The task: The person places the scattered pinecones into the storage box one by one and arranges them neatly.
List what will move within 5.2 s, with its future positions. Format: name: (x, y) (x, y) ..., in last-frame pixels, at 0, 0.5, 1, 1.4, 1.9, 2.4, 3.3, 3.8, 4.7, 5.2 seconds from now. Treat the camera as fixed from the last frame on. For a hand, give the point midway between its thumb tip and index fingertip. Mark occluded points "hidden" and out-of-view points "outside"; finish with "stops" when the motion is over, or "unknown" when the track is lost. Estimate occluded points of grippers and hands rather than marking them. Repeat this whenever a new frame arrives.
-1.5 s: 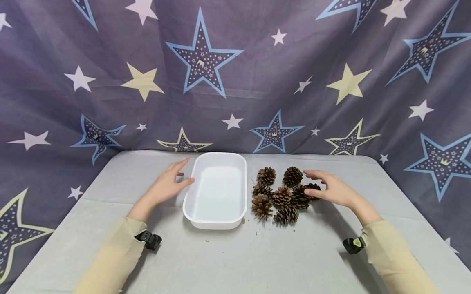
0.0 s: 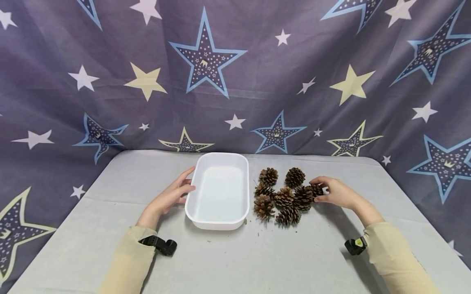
small brown pinecone: (316, 191) (316, 188) (315, 180) (312, 172) (298, 168) (280, 167) (254, 165) (244, 163) (222, 169) (219, 169)
right hand: (307, 190) (308, 187) (309, 179) (305, 170) (290, 164) (272, 164) (246, 162) (234, 160) (214, 166) (212, 167)

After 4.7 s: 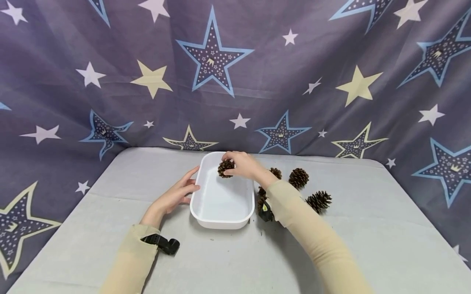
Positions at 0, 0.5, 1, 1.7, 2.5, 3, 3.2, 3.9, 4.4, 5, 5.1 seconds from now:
right hand: (218, 165) (216, 166) (214, 168) (218, 165) (235, 169) (252, 172) (261, 174) (287, 182) (302, 190) (310, 194) (310, 195)

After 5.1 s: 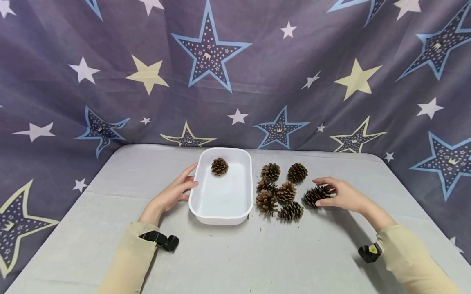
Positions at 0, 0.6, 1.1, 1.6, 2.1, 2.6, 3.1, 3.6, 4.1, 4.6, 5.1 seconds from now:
large dark pinecone: (317, 196) (317, 196) (317, 193) (320, 183) (314, 171) (300, 163) (287, 159) (273, 160) (264, 161) (255, 160) (248, 160)
right hand: (309, 191) (307, 192) (307, 191) (310, 180) (304, 167) (289, 160) (276, 159) (263, 158) (255, 157) (247, 157) (241, 157)

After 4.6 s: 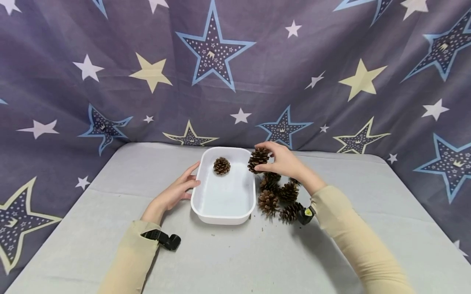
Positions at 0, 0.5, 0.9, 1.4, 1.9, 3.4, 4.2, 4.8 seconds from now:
large dark pinecone: (258, 160) (252, 160) (246, 161) (241, 163) (241, 165) stops
right hand: (250, 156) (243, 156) (239, 157) (233, 161) (234, 162) (233, 160) (241, 161) (264, 159)

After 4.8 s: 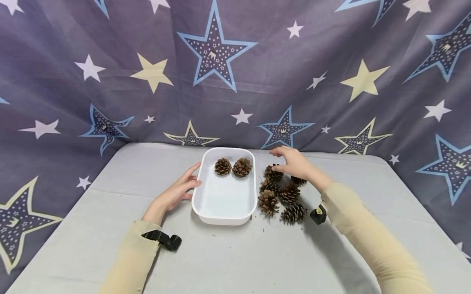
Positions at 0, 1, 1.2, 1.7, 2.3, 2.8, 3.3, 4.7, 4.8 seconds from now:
round brown pinecone: (274, 173) (274, 173) (274, 173) (275, 173) (276, 173) (278, 170) (279, 166) (267, 161) (266, 161)
right hand: (265, 160) (271, 166) (270, 168) (268, 168) (269, 169) (270, 167) (271, 162) (255, 156) (254, 155)

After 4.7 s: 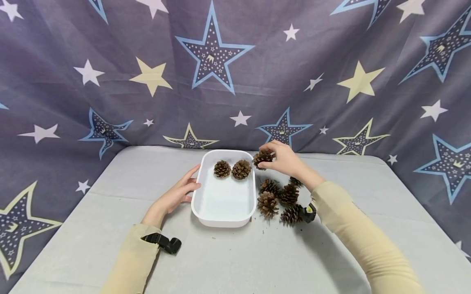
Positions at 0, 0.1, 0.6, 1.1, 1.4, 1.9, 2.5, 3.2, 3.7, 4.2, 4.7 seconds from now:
round brown pinecone: (263, 159) (263, 159) (258, 158) (249, 160) (244, 163) (238, 166) (231, 170) (226, 173) (223, 176) (221, 179) (219, 180)
right hand: (254, 157) (253, 157) (248, 156) (238, 158) (233, 161) (226, 165) (219, 168) (216, 171) (214, 174) (212, 178) (209, 179)

